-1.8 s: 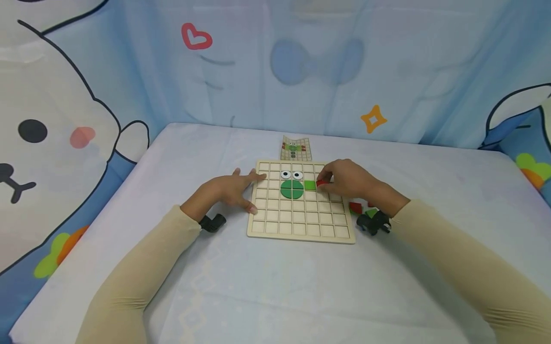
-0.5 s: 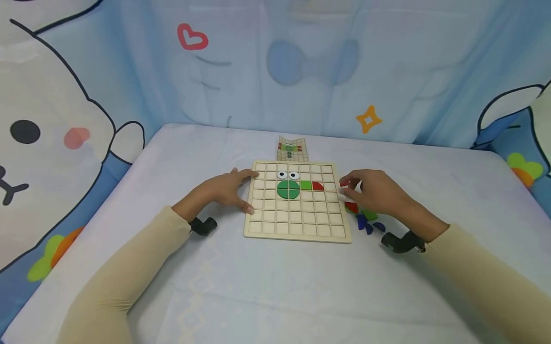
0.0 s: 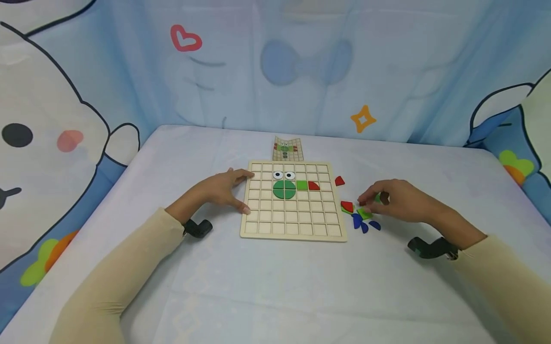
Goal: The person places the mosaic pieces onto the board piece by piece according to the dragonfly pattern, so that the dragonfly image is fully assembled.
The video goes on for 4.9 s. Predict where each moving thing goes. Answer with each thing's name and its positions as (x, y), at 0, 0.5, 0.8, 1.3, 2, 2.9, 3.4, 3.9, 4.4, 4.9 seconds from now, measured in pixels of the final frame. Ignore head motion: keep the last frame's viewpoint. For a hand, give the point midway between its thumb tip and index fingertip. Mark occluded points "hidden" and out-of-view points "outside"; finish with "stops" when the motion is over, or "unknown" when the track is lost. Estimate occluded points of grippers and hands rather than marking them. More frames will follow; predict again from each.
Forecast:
light green square piece: (364, 213) (364, 213) (364, 213) (363, 214) (357, 205) (307, 195) stops
right hand: (375, 205) (381, 211) (381, 212) (380, 213) (374, 207) (326, 195) (320, 195) (320, 195) (320, 195) (349, 201)

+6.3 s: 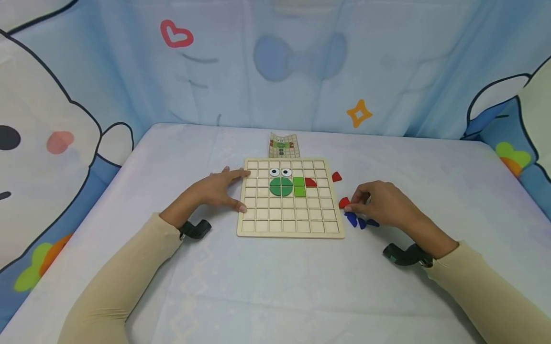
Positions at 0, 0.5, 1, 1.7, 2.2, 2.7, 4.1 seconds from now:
red quarter-circle piece: (344, 203) (344, 203) (345, 203) (345, 203) (346, 199) (327, 190) (311, 191)
right hand: (364, 208) (361, 199) (362, 204) (355, 205) (356, 203) (338, 194) (325, 193)

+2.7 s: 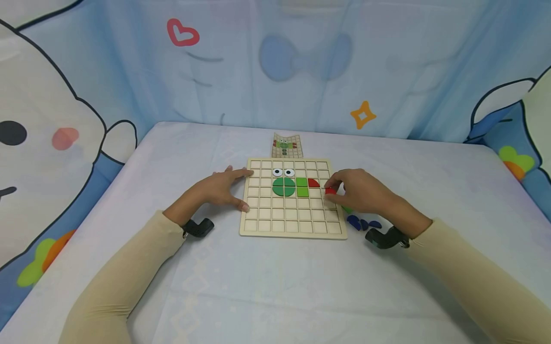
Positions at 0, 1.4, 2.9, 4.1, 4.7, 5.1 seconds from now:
red quarter-circle piece: (330, 191) (314, 192) stops
light green square piece: (348, 209) hidden (348, 207) (348, 206) (333, 195) (288, 185)
right hand: (341, 195) (328, 193) (362, 206) (365, 208) (351, 196) (306, 188)

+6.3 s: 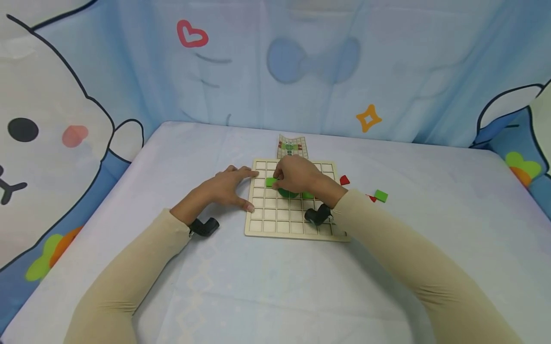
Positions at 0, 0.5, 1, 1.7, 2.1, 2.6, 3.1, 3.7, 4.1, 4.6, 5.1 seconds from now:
light green square piece: (381, 196) (381, 196) (381, 196) (381, 195) (381, 195) (381, 195) (380, 194) (380, 195) (381, 195) (379, 194) (341, 188)
right hand: (288, 183) (290, 185) (314, 212) (372, 189) (396, 194) (396, 198) (398, 200) (398, 200) (400, 202) (398, 200) (358, 194)

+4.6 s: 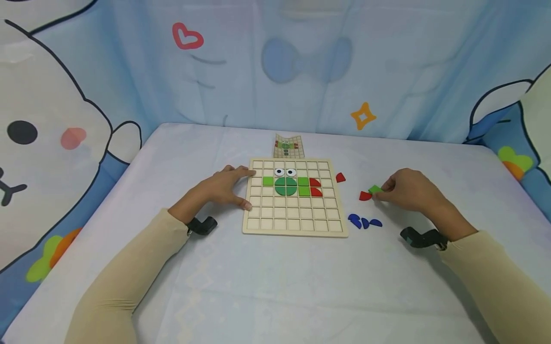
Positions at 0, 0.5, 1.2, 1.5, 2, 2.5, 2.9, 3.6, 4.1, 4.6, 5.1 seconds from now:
light green square piece: (375, 190) (337, 185) (273, 188) (268, 189) stops
right hand: (393, 196) (354, 191) (291, 190) (287, 190) (285, 192) (286, 194) (286, 193) (318, 193) (348, 168) (356, 175) (355, 177)

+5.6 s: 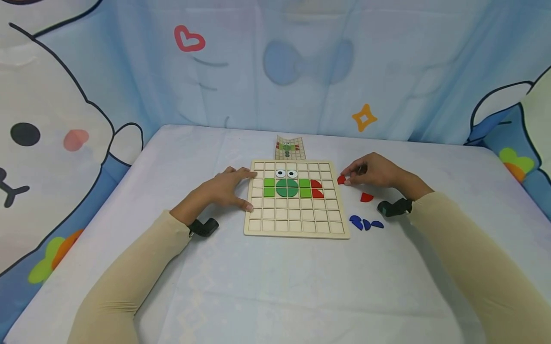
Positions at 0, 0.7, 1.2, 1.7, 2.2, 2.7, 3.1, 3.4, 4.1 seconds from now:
red quarter-circle piece: (341, 180) (344, 180) (340, 175) (306, 178) (270, 182) (259, 182) stops
right hand: (358, 180) (360, 182) (358, 176) (323, 180) (289, 184) (278, 184) stops

